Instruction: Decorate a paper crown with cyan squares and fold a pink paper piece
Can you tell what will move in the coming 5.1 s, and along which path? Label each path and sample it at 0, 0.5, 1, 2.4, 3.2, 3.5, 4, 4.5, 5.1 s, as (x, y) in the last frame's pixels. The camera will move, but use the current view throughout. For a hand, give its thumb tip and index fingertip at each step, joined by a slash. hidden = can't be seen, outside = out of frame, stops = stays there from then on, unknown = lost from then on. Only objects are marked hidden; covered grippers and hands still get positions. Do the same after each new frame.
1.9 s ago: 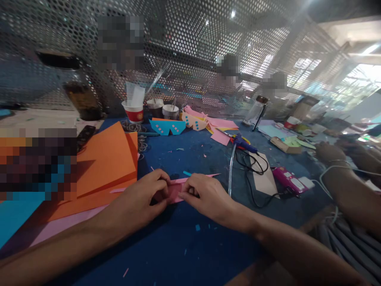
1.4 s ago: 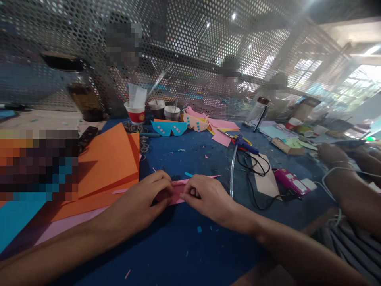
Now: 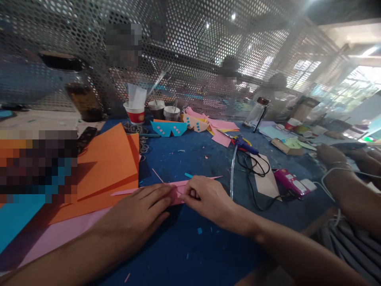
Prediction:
pink folded paper piece: (177, 192) (175, 193) (175, 192) (175, 200) (174, 195) (174, 196) stops
blue hot glue gun: (246, 147) (246, 147) (246, 147) (240, 144) (252, 131) (253, 127) (207, 174) (201, 181) (201, 183)
left hand: (167, 210)/(175, 199) (165, 201)/(172, 186) (158, 191)/(164, 185) (159, 186)/(170, 184) (154, 183)/(163, 190) (156, 184)/(162, 185) (157, 185)/(161, 190) stops
right hand: (182, 195)/(189, 198) (182, 196)/(187, 198) (218, 152)/(217, 155) (243, 147)/(245, 144) (251, 137)/(253, 131) (244, 134)/(246, 131) (207, 188)/(210, 182) (202, 201)/(206, 191) (200, 198)/(205, 192)

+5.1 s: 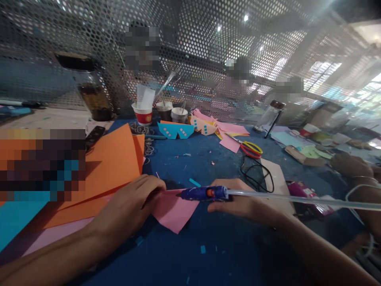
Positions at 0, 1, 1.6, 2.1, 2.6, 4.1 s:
blue hot glue gun: (207, 194) (206, 194) (205, 194) (206, 193) (215, 184) (238, 157)
right hand: (206, 211)/(211, 203) (204, 208)/(212, 204) (204, 208)/(211, 205) (204, 206)/(213, 203) (211, 205)/(216, 194) (243, 160)/(239, 150)

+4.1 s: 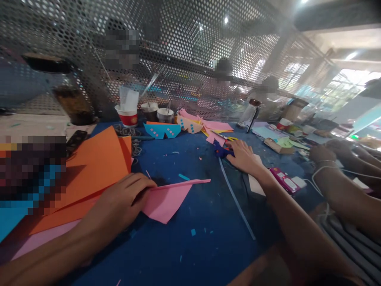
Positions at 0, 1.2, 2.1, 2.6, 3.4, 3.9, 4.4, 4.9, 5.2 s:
left hand: (149, 189)/(155, 190) (151, 188)/(156, 192) (150, 193)/(159, 195) (142, 199)/(158, 197) (144, 202)/(162, 194) (135, 206)/(157, 199) (132, 211)/(160, 196) (135, 208)/(162, 195) (135, 207)/(158, 197)
right hand: (227, 154)/(224, 145) (183, 183)/(184, 187) (184, 185)/(187, 192) (185, 187)/(187, 194) (179, 194)/(176, 193) (184, 193)/(181, 193) (180, 193)/(173, 191) (179, 194)/(175, 193) (184, 193)/(180, 193)

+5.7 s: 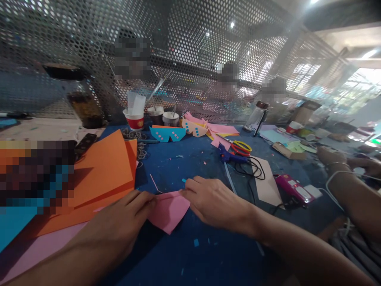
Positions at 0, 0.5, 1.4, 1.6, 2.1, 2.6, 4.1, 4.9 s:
left hand: (134, 216)/(160, 205) (131, 217)/(154, 206) (142, 212)/(156, 206) (143, 210)/(156, 207) (146, 212)/(152, 211) (149, 215)/(155, 212) (153, 226)/(167, 216) (153, 229)/(168, 218)
right hand: (190, 200)/(187, 200) (189, 200)/(186, 199) (184, 206)/(186, 203) (170, 245)/(178, 218) (172, 218)/(178, 215) (172, 208)/(177, 209) (172, 209)/(180, 211) (176, 200)/(182, 209)

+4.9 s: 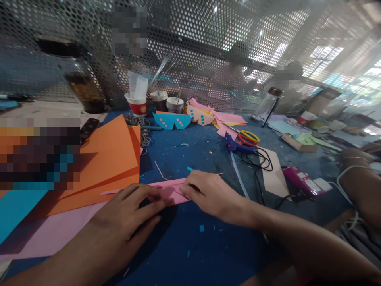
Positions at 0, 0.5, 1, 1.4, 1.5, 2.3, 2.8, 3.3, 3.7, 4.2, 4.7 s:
right hand: (181, 187)/(187, 196) (181, 194)/(186, 196) (182, 193)/(185, 195) (181, 193)/(186, 195) (181, 192)/(186, 195) (181, 192)/(186, 195) (178, 195)/(185, 196) (178, 195)/(186, 196) (182, 190)/(186, 194) (186, 182)/(187, 188) (180, 195)/(183, 196)

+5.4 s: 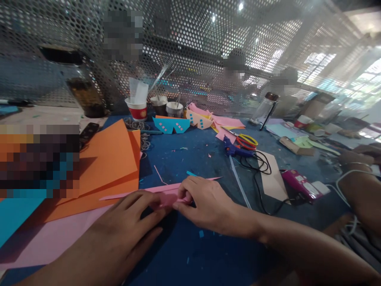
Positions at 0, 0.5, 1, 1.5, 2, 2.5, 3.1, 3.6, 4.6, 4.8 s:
left hand: (159, 223)/(172, 212) (157, 223)/(173, 209) (158, 222)/(173, 209) (160, 223)/(173, 209) (158, 222)/(170, 212) (158, 221)/(171, 211) (158, 221)/(170, 212) (159, 221)/(170, 213) (152, 227)/(165, 213) (154, 226)/(164, 215)
right hand: (176, 203)/(182, 199) (177, 200)/(184, 200) (176, 197)/(183, 199) (178, 196)/(184, 198) (179, 197)/(184, 198) (180, 202)/(182, 196) (184, 202)/(183, 196) (189, 204)/(183, 197) (191, 203)/(184, 197) (184, 203)/(183, 196)

